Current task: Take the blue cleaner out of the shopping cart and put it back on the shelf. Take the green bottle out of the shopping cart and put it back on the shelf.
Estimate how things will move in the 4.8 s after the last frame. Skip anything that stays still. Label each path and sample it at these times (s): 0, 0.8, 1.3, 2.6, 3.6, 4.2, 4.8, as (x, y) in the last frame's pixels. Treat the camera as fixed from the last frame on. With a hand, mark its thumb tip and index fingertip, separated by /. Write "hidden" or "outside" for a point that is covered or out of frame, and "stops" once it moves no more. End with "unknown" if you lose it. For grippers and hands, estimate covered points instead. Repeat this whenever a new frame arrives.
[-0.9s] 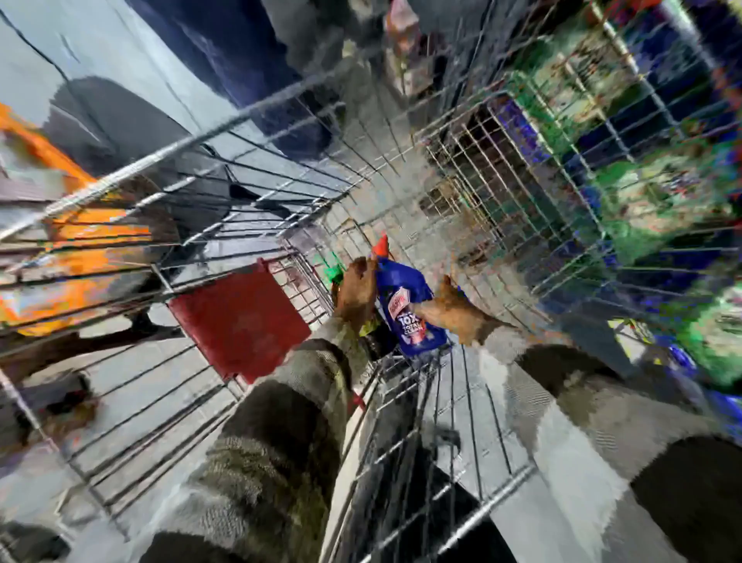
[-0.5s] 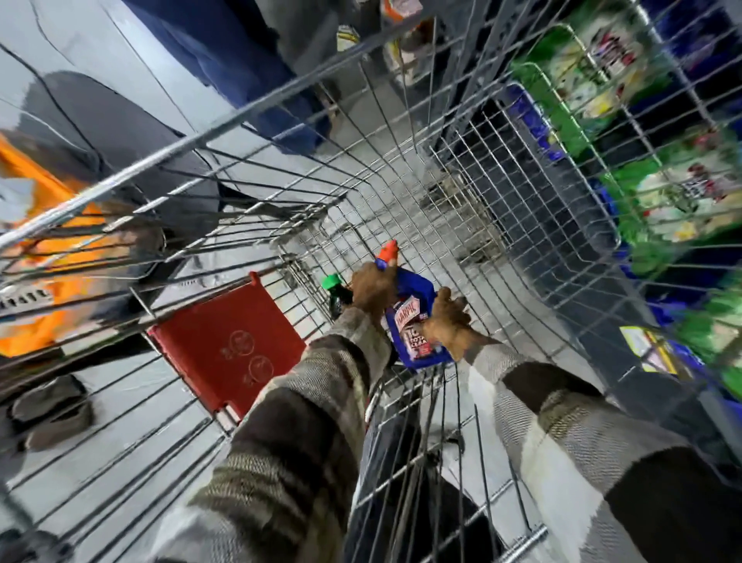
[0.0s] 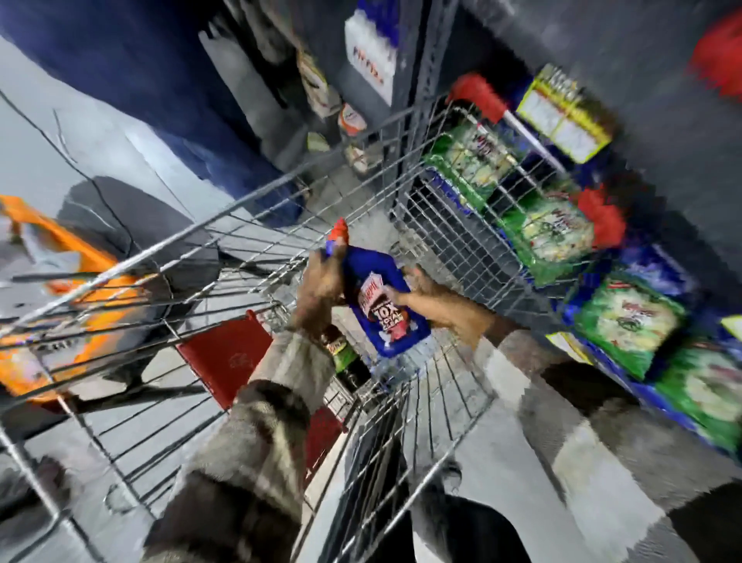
blue Harpic cleaner bottle: (380, 298) outside outside hidden hidden hidden outside
dark Sunny bottle with green cap: (345, 358) (345, 358) (345, 358) (345, 358) (325, 318) hidden outside
right hand: (383, 290)/(392, 278) outside outside (449, 323)/(468, 280) (332, 362)/(357, 328) unknown

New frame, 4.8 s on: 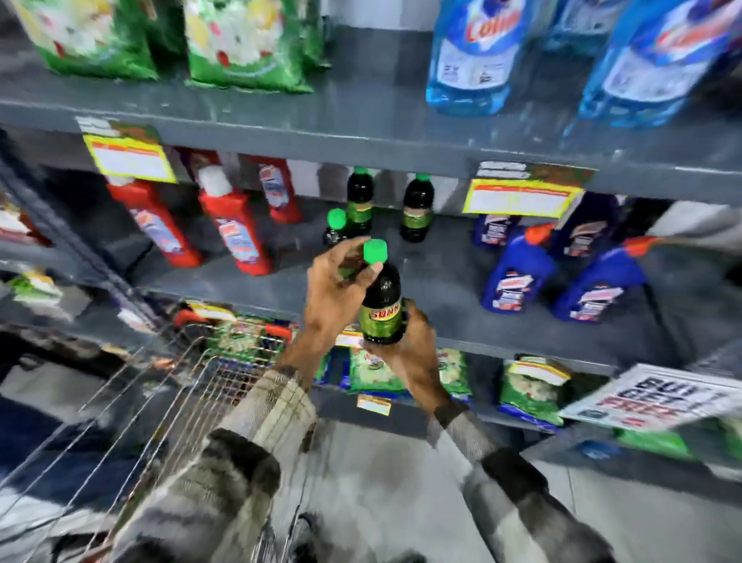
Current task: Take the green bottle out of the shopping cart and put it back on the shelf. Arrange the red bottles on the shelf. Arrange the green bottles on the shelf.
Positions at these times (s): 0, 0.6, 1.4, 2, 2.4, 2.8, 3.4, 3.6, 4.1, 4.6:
dark Sunny bottle with green cap: (380, 296) (421, 267) (429, 274) (429, 274) (429, 274) (429, 274) (429, 274) (429, 274) (417, 267) (412, 264)
red Harpic bottle with white cap: (153, 223) (153, 223) (153, 223) (166, 211) (165, 206) (164, 207) (161, 225) stops
red Harpic bottle with white cap: (234, 226) (234, 226) (234, 226) (251, 220) (251, 216) (250, 216) (232, 220) stops
dark Sunny bottle with green cap: (336, 236) (336, 236) (336, 236) (336, 236) (336, 236) (336, 236) (336, 236) (336, 236) (343, 253) (344, 252)
left hand: (377, 268)/(372, 245) (421, 248)/(420, 226) (210, 259)/(203, 255) (202, 255)/(166, 255) (200, 253)/(161, 250) (201, 255)/(160, 250) (292, 266)/(258, 251) (355, 274)/(315, 251) (353, 284)/(329, 260) (355, 287)/(329, 261)
right hand: (357, 345)/(385, 312) (397, 297)/(429, 271) (245, 287)/(267, 258) (230, 270)/(266, 252) (235, 267)/(265, 254) (236, 268)/(266, 250) (308, 294)/(339, 279) (371, 295)/(407, 293) (392, 294)/(428, 278) (388, 297)/(422, 280)

